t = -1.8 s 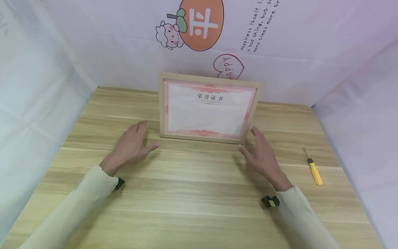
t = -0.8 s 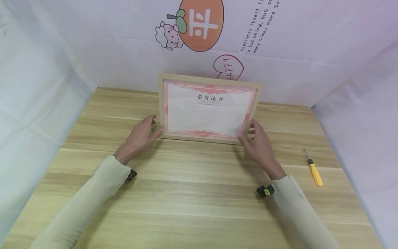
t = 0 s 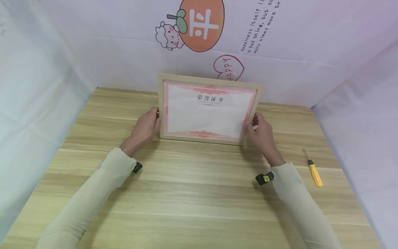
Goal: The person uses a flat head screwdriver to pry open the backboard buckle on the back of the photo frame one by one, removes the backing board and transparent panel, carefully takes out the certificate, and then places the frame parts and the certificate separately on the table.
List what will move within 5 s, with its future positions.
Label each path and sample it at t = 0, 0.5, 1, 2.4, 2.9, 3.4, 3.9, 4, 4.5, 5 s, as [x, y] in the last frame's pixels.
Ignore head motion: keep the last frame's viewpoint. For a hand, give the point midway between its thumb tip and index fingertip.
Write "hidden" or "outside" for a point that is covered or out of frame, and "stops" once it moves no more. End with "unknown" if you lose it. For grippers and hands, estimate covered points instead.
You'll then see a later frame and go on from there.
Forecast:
wooden photo frame: [208, 110] [208, 111] [207, 112] [202, 139] [201, 143] [201, 146] [198, 150] [198, 151] [196, 153] [196, 155]
left hand: [163, 114] [164, 114] [162, 117] [158, 131] [157, 137] [158, 138] [158, 142] [158, 144] [159, 148] [156, 154]
right hand: [253, 117] [253, 118] [254, 120] [252, 139] [250, 144] [250, 145] [248, 148] [247, 149] [244, 153] [244, 154]

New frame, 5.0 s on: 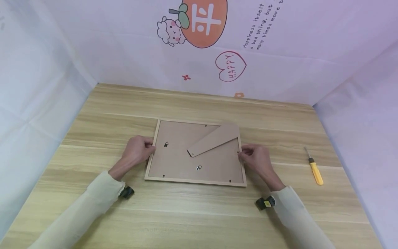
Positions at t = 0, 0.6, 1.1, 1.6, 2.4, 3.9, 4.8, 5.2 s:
wooden photo frame: [197, 152] [197, 152] [197, 152] [197, 152] [197, 152] [194, 155] [195, 165] [196, 169]
yellow-handled flat head screwdriver: [314, 167] [314, 167] [314, 167] [313, 165] [312, 163] [293, 155] [255, 151] [246, 151]
left hand: [157, 151] [158, 147] [158, 147] [158, 143] [179, 119] [178, 124] [171, 136] [168, 143]
right hand: [245, 152] [244, 152] [260, 153] [294, 154] [316, 162] [297, 156] [263, 152] [254, 151]

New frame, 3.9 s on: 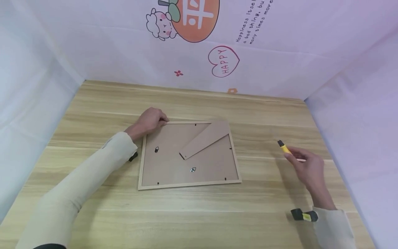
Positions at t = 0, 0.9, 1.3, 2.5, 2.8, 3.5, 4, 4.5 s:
wooden photo frame: [188, 154] [190, 164] [191, 167] [195, 173] [197, 176] [199, 171] stops
yellow-handled flat head screwdriver: [287, 151] [250, 148] [241, 147] [220, 148] [212, 151] [202, 153] stops
left hand: [171, 122] [164, 135] [161, 142] [162, 160] [166, 165] [165, 166] [168, 150] [177, 132]
right hand: [291, 151] [258, 148] [249, 148] [228, 148] [221, 151] [211, 152] [209, 155] [209, 157]

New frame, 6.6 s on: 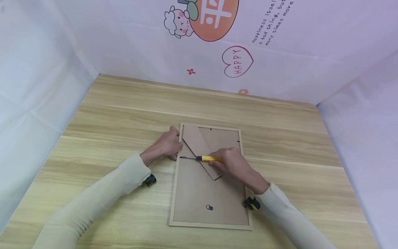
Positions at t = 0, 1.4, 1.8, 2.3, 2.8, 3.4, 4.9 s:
yellow-handled flat head screwdriver: [205, 158] [202, 157] [202, 159] [200, 156] [195, 152] [187, 147] [202, 159]
left hand: [184, 138] [183, 138] [183, 138] [183, 138] [183, 139] [184, 139] [202, 127]
right hand: [213, 161] [210, 160] [210, 160] [209, 156] [199, 152] [185, 148] [210, 161]

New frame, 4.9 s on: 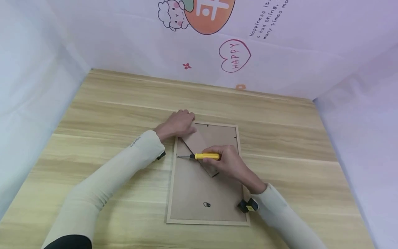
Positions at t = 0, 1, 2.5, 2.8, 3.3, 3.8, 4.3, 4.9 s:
wooden photo frame: [207, 172] [204, 168] [203, 161] [204, 161] [207, 151] [209, 147] [210, 147] [212, 145]
yellow-handled flat head screwdriver: [199, 156] [211, 155] [211, 151] [213, 151] [212, 151] [212, 149] [206, 147] [198, 141]
left hand: [199, 124] [191, 125] [167, 130] [166, 132] [167, 135] [167, 139] [167, 142] [170, 145]
right hand: [207, 158] [219, 157] [220, 153] [221, 153] [221, 152] [221, 151] [215, 148] [206, 143]

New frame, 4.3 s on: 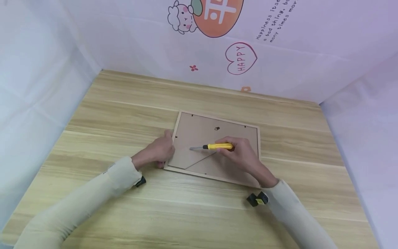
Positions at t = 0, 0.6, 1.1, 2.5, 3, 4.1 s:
yellow-handled flat head screwdriver: [211, 147] [203, 141] [202, 140] [201, 139] stops
left hand: [173, 142] [176, 144] [179, 148] [182, 128] stops
right hand: [220, 148] [212, 143] [211, 141] [209, 139] [208, 137] [206, 137]

